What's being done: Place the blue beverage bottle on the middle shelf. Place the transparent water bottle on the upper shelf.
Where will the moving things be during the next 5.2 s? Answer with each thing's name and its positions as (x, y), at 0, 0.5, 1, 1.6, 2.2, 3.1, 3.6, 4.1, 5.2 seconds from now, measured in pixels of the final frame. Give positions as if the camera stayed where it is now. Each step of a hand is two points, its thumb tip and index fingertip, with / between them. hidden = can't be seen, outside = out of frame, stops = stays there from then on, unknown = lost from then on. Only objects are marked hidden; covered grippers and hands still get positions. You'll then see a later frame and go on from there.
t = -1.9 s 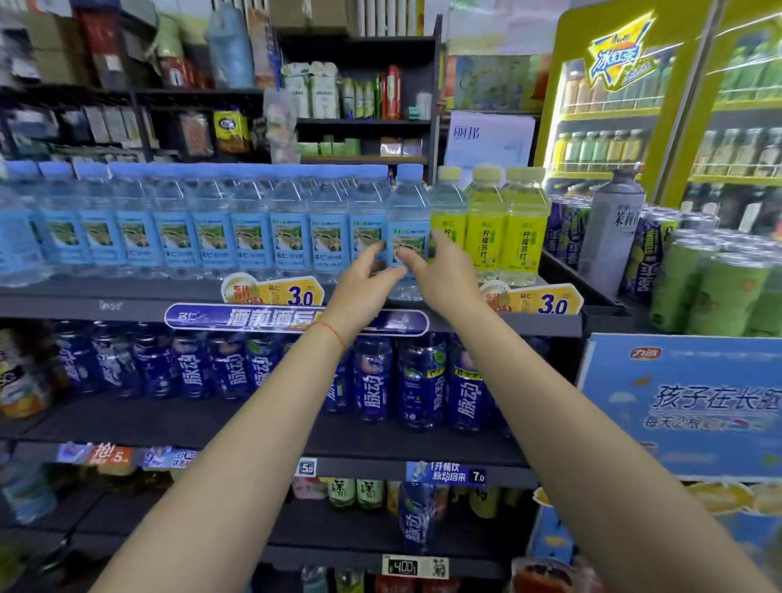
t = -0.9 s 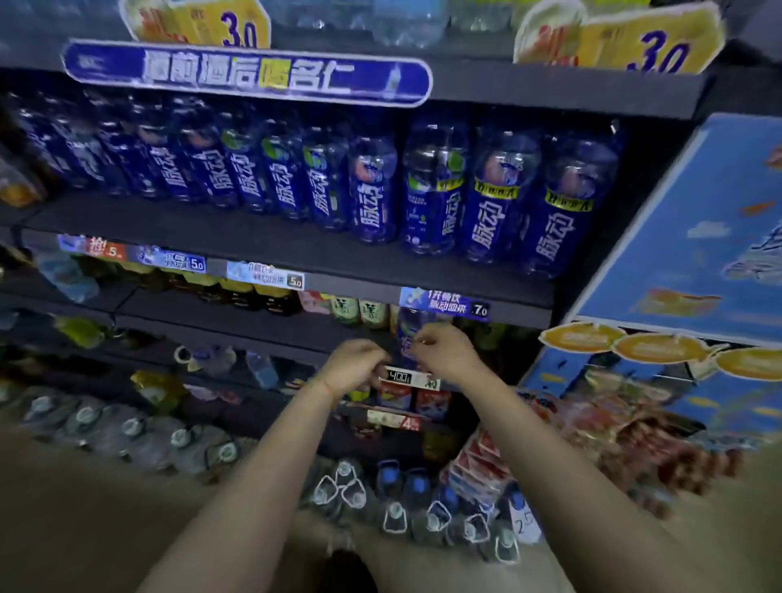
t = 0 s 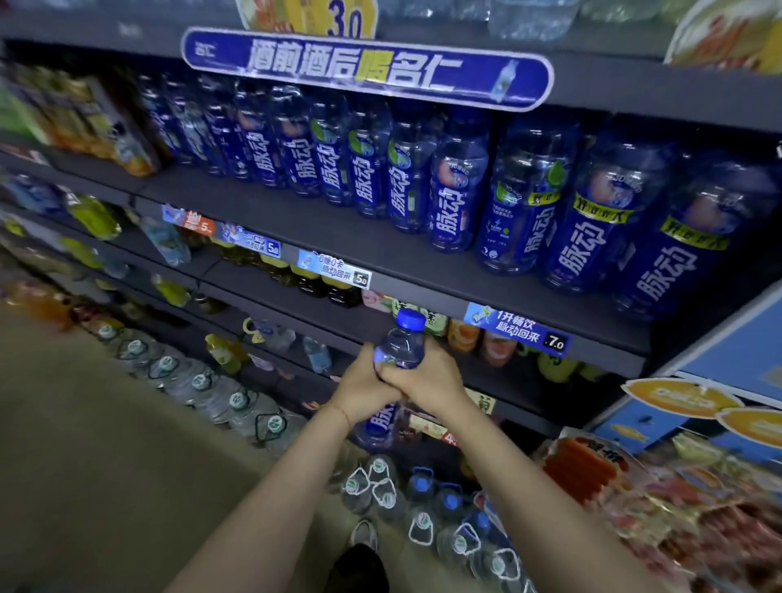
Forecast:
dark blue beverage bottle: (393, 364) (261, 225) (134, 126) (150, 118) (160, 136) stops
clear water bottle with light blue label: (165, 238) (165, 238) (165, 238) (165, 238) (165, 238) (151, 234) (91, 215) outside outside
left hand: (405, 397)/(393, 367) (268, 247)/(257, 208) (154, 152)/(138, 118) (172, 139)/(156, 129) (93, 203)/(102, 203) (158, 239)/(146, 226) (78, 200)/(81, 192) outside (59, 47)/(61, 13)
right hand: (379, 366)/(395, 358) (237, 255)/(258, 184) (109, 152)/(122, 93) (157, 153)/(158, 143) (112, 199)/(91, 197) (156, 245)/(149, 230) (82, 242)/(97, 227) outside outside

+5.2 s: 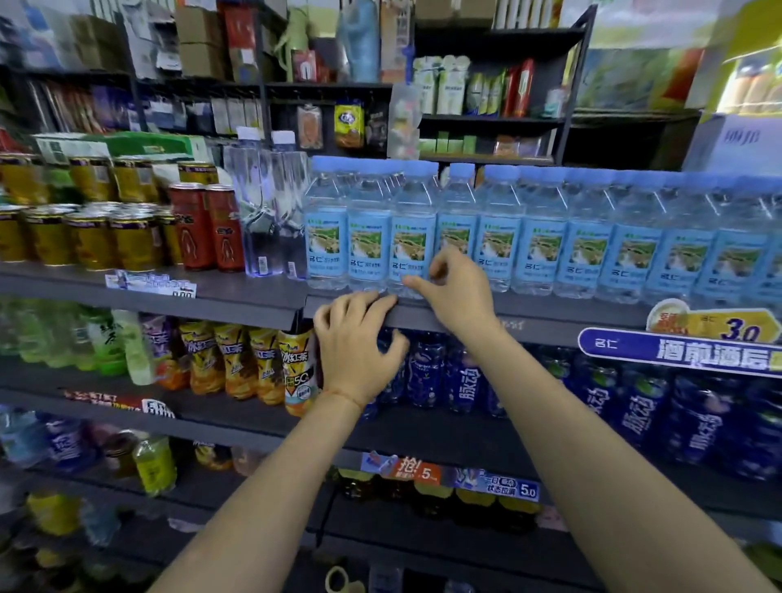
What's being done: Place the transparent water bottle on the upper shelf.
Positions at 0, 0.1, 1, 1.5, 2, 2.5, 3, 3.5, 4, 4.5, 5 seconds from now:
clear water bottle with light blue label: (22, 438) (22, 438) (22, 438) (22, 438) (22, 438) (13, 435) outside outside outside (223, 304) (420, 244)
left hand: (394, 330)/(389, 300) (394, 332)/(388, 299) (106, 567)/(118, 574) outside outside outside outside outside outside/(1, 444) (197, 297)/(223, 273) (393, 230)/(405, 213)
right hand: (405, 275)/(435, 276) (406, 274)/(433, 283) (170, 547)/(163, 564) outside outside/(1, 421) outside/(23, 429) outside outside outside (188, 332)/(236, 310) (373, 264)/(425, 249)

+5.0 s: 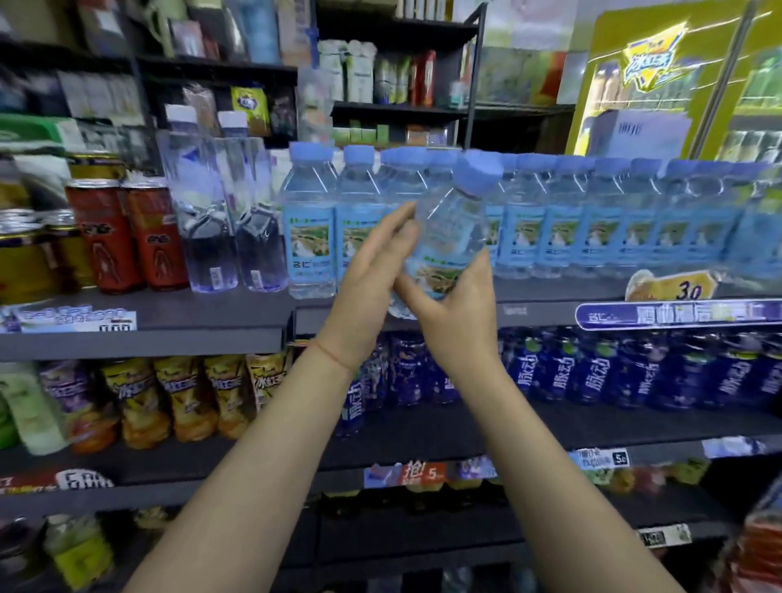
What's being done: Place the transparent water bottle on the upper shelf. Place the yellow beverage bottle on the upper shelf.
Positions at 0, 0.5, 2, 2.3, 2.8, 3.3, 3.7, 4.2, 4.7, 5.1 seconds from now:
clear water bottle with light blue label: (445, 238) (458, 225) hidden hidden hidden (456, 237) (456, 237) hidden hidden hidden
yellow-label beverage bottle: (79, 553) (79, 553) (79, 553) (78, 543) outside outside (649, 403) outside outside outside
left hand: (425, 226)/(425, 205) (437, 266)/(433, 249) outside outside outside (279, 558)/(285, 552) (676, 386)/(637, 353) outside outside/(753, 220) outside/(757, 222)
right hand: (393, 265)/(437, 244) (442, 247)/(472, 243) (58, 589)/(93, 541) (26, 557)/(102, 500) outside (292, 558)/(294, 565) (653, 448)/(646, 372) outside outside outside

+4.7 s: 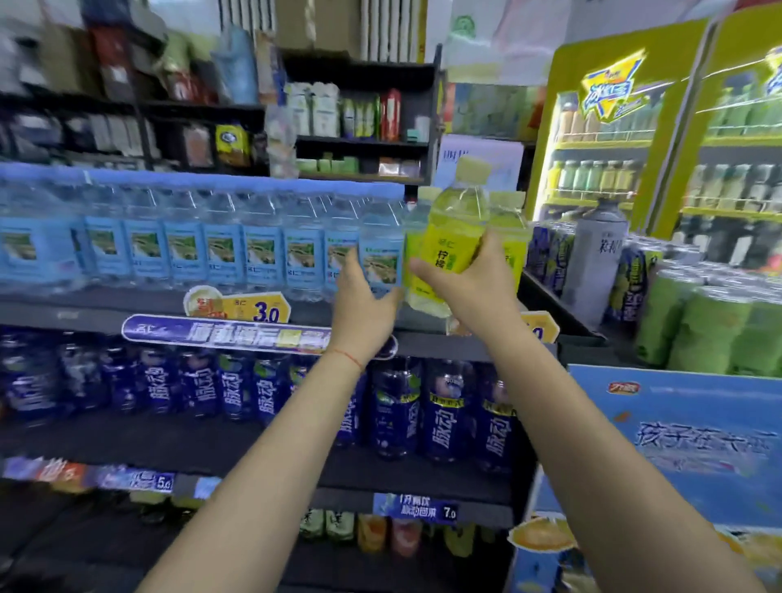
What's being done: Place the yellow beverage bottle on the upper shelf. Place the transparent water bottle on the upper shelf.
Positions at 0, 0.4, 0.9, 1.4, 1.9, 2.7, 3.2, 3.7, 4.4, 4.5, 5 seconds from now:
yellow-label beverage bottle: (448, 242) (435, 256) (437, 254) (437, 253) (451, 239) hidden hidden hidden hidden hidden hidden
left hand: (402, 282)/(357, 242) (405, 289)/(350, 244) (409, 288)/(353, 243) (409, 287)/(353, 243) (370, 299)/(343, 269) outside outside outside outside outside outside
right hand: (411, 256)/(457, 238) (411, 257)/(443, 260) (419, 265)/(446, 240) (420, 271)/(449, 240) (411, 275)/(415, 257) outside outside outside/(191, 591) (65, 550)/(65, 589) (35, 532)/(26, 581) outside

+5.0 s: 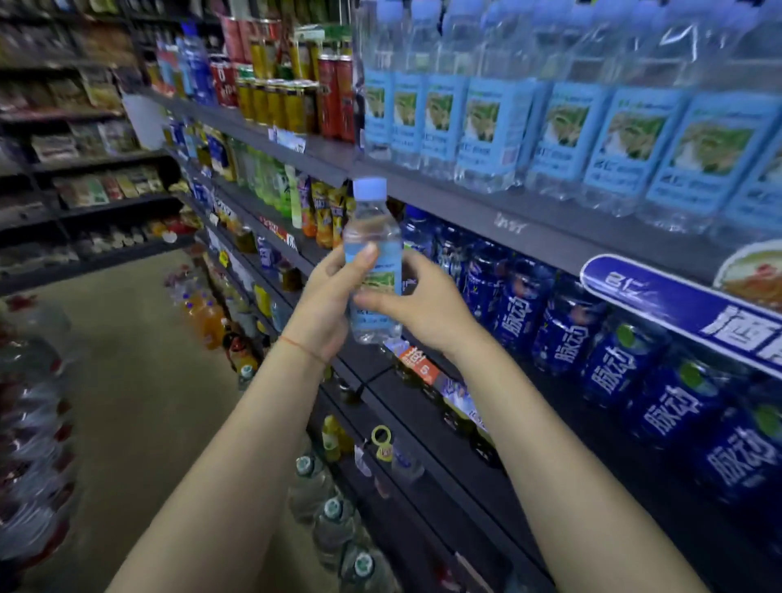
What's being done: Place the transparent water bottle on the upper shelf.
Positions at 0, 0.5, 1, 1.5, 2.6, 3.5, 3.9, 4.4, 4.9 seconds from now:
clear water bottle with light blue label: (373, 267) (504, 76) (555, 96) (550, 108) stops
clear water bottle with light blue label: hidden hidden hidden hidden (519, 588) (420, 563) (421, 348) (565, 155) (628, 111)
left hand: (376, 252)/(388, 244) (453, 158)/(464, 129) (481, 186)/(478, 126) (470, 207)/(474, 185) (459, 592)/outside (466, 566)/(461, 542) (460, 341)/(432, 311) (496, 144)/(554, 157) (498, 216)/(516, 206)
right hand: (353, 296)/(373, 267) (463, 102)/(525, 98) (515, 136)/(600, 90) (493, 190)/(508, 155) (522, 586)/outside (447, 495)/(462, 528) (430, 349)/(441, 331) (516, 222)/(566, 184) (592, 153)/(657, 136)

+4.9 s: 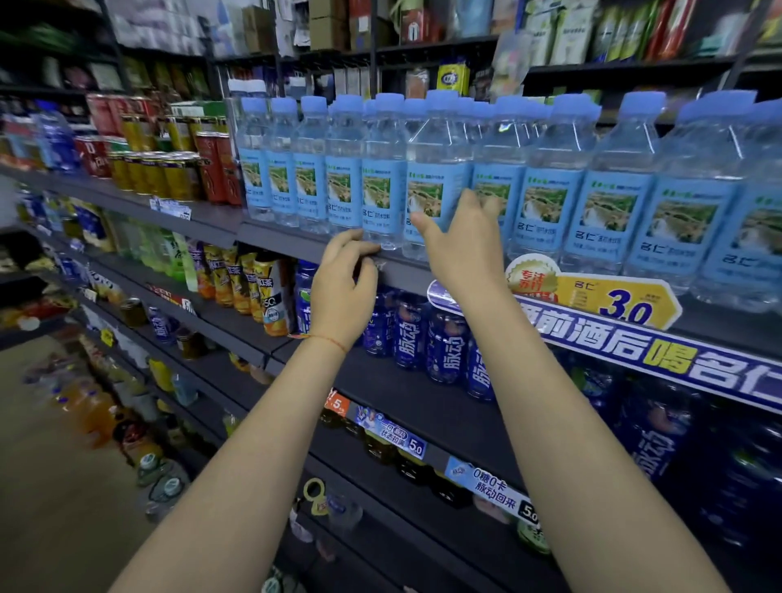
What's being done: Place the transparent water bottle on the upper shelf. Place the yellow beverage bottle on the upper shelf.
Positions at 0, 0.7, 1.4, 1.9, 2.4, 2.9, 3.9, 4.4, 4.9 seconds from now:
yellow-label beverage bottle: outside outside outside outside (377, 579) (383, 321) (496, 165) (503, 204) outside
left hand: (364, 258)/(378, 249) (353, 381)/(352, 381) outside outside (408, 575)/(399, 563) (405, 275)/(401, 266) (451, 258)/(445, 233) (496, 286)/(469, 244) outside
right hand: (416, 207)/(459, 192) (375, 364)/(375, 363) outside outside (390, 502)/(403, 537) (359, 362)/(398, 327) (462, 189)/(491, 203) (464, 245)/(480, 231) outside

